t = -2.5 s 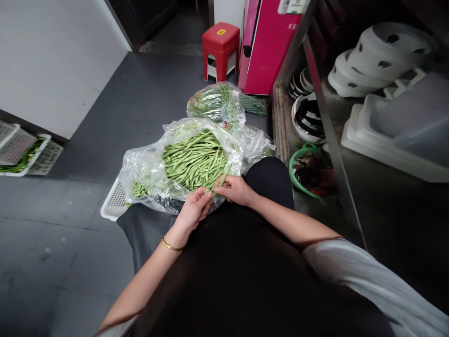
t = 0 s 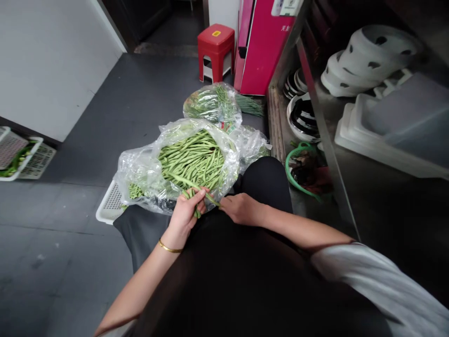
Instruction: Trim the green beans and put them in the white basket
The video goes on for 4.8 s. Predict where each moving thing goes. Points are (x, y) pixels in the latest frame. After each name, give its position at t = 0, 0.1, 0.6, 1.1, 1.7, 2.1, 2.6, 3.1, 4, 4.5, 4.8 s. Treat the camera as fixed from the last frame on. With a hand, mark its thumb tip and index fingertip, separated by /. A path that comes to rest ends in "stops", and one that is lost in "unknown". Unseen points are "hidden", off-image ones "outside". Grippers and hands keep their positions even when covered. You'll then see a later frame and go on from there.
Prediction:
handful of snapped green beans: (191, 198) (197, 198) (195, 203) (190, 206) (189, 199) (194, 211) (194, 208) (200, 217) (186, 200) (196, 206) (197, 214)
green bean: (194, 187) (204, 188) (205, 188) (211, 194) (202, 198) (206, 191) (206, 196) hidden hidden hidden hidden
green bean: hidden hidden hidden hidden hidden hidden hidden hidden (193, 183) (208, 196) (206, 203)
left hand: (209, 191)/(210, 192) (213, 195)/(212, 197) (210, 204)/(212, 202) (197, 193)/(197, 200) (204, 197)/(205, 194) (205, 204)/(207, 205) (204, 197)/(203, 199) (212, 224)/(210, 219) (197, 186)/(202, 186) (211, 208)/(210, 199) (209, 219)/(208, 218)
right hand: (219, 209)/(222, 208) (219, 222)/(222, 220) (204, 190)/(208, 191) (202, 198)/(204, 198) (199, 211)/(206, 217) (210, 178)/(207, 185) (203, 202)/(206, 193) (214, 222)/(222, 228) (210, 183)/(208, 182) (209, 202)/(212, 203) (205, 204)/(216, 206)

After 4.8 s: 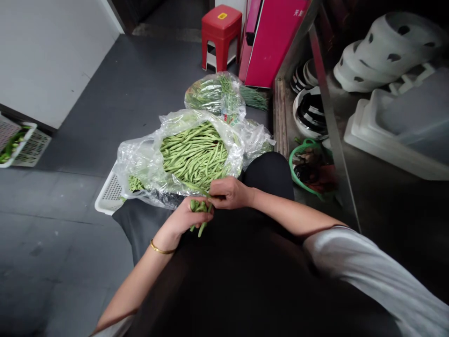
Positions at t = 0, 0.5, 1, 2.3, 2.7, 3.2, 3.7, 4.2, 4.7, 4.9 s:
handful of snapped green beans: (199, 210) (190, 205) (195, 204) (181, 205) (178, 197) (176, 195) (191, 199) (172, 196) (187, 196) (192, 201)
green bean: hidden hidden hidden hidden (183, 175) (181, 180) (212, 178) (208, 187) (198, 211) (205, 190)
left hand: (211, 215)/(211, 214) (205, 200)/(201, 200) (211, 204)/(204, 198) (192, 194)/(188, 195) (186, 183)/(190, 180) (191, 187)/(188, 184) (207, 196)/(203, 195) (176, 183)/(176, 189) (198, 188)/(193, 186) (200, 189)/(196, 186)
right hand: (208, 199)/(219, 201) (216, 191)/(220, 193) (209, 193)/(216, 194) (200, 175)/(203, 176) (207, 189)/(208, 189) (215, 198)/(220, 205) (213, 166)/(219, 169) (211, 177)/(220, 182) (195, 211)/(199, 207) (199, 197)/(195, 191)

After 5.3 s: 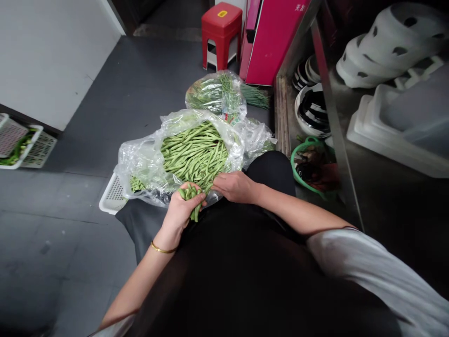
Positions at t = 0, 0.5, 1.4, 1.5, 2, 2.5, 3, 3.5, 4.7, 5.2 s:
handful of snapped green beans: (192, 199) (132, 198) hidden hidden hidden hidden hidden hidden hidden hidden
green bean: hidden hidden hidden hidden (186, 164) (178, 162) (207, 182) (204, 176) hidden hidden
handful of snapped green beans: hidden hidden hidden hidden hidden hidden hidden hidden (189, 198) (199, 200)
left hand: (209, 196)/(200, 191) (153, 196)/(147, 192) (219, 193)/(220, 190) (218, 191)/(219, 192) (201, 170)/(201, 172) (195, 166)/(198, 166) (211, 190)/(212, 198) (197, 170)/(195, 178) (194, 175)/(205, 179) (213, 196)/(217, 194)
right hand: (212, 190)/(218, 191) (213, 190)/(220, 197) (212, 159)/(214, 154) (207, 155)/(209, 153) (216, 186)/(216, 185) (229, 151)/(225, 169) (206, 166)/(208, 165) (201, 185)/(205, 180) (199, 162)/(200, 163) (214, 192)/(213, 190)

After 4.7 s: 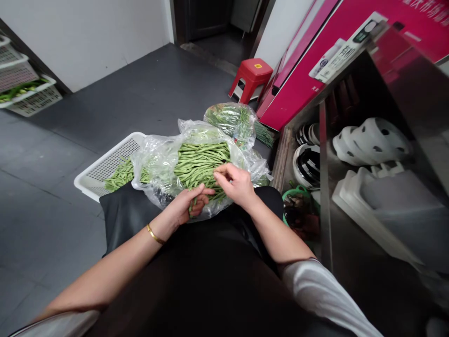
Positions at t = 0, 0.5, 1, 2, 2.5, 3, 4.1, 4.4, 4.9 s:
handful of snapped green beans: (192, 205) (203, 211) (200, 218) (182, 200) (190, 202) (183, 199) (203, 206) (197, 205) (202, 213)
green bean: hidden (218, 194) (211, 201) hidden hidden hidden hidden hidden hidden
green bean: hidden hidden hidden hidden hidden hidden (221, 187) (220, 198) (211, 208)
left hand: (206, 186)/(212, 193) (218, 212)/(220, 211) (210, 202)/(209, 208) (193, 193)/(197, 194) (207, 199)/(206, 202) (198, 193)/(198, 195) (218, 210)/(217, 205) (212, 210)/(204, 210) (212, 223)/(206, 222)
right hand: (216, 176)/(214, 176) (218, 208)/(215, 205) (215, 195)/(220, 199) (220, 192)/(223, 192) (235, 172)/(236, 174) (233, 165)/(234, 164) (215, 191)/(215, 194) (218, 204)/(225, 208) (212, 217)/(218, 222)

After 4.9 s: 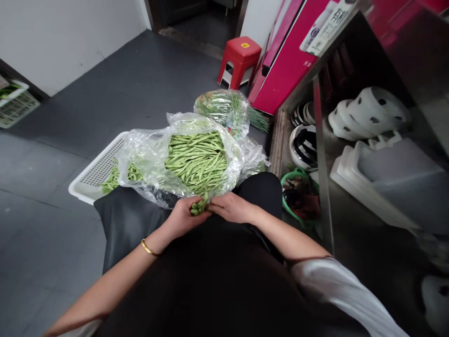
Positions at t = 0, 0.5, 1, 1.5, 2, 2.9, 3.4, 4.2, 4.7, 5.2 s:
handful of snapped green beans: (199, 206) (176, 197) (187, 195) (194, 204) (191, 193) (178, 197) (180, 188) (179, 197) (188, 199) (186, 196)
green bean: hidden hidden (195, 180) (208, 183) (203, 198) hidden hidden hidden hidden hidden
green bean: hidden hidden hidden hidden hidden hidden hidden (201, 174) (214, 212) (200, 214)
left hand: (210, 214)/(204, 214) (182, 190)/(188, 188) (201, 190)/(196, 194) (210, 206)/(203, 205) (204, 193)/(197, 189) (187, 196)/(190, 190) (197, 186)/(192, 185) (190, 204)/(189, 198) (199, 193)/(195, 186) (200, 192)/(195, 186)
right hand: (209, 208)/(216, 213) (206, 188)/(218, 190) (207, 206)/(210, 212) (204, 191)/(206, 191) (203, 206)/(207, 198) (212, 174)/(218, 179) (202, 182)/(206, 185) (209, 181)/(203, 191) (201, 203)/(200, 199) (194, 208)/(204, 214)

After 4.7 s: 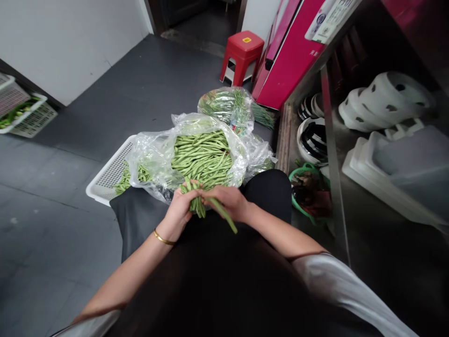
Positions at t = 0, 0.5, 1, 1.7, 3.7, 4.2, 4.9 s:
handful of snapped green beans: (194, 198) (191, 194) (197, 206) (203, 217) hidden hidden hidden
green bean: (220, 209) (206, 211) (206, 200) hidden hidden hidden hidden
green bean: hidden hidden hidden hidden hidden (218, 173) (215, 183)
left hand: (204, 191)/(200, 184) (205, 189)/(200, 184) (207, 204)/(208, 200) (213, 223)/(212, 217) unknown
right hand: (207, 201)/(205, 197) (200, 205)/(210, 212) (207, 202)/(209, 202) (216, 215)/(222, 216) (211, 190)/(210, 189) (225, 179)/(224, 183) (222, 163)/(223, 167)

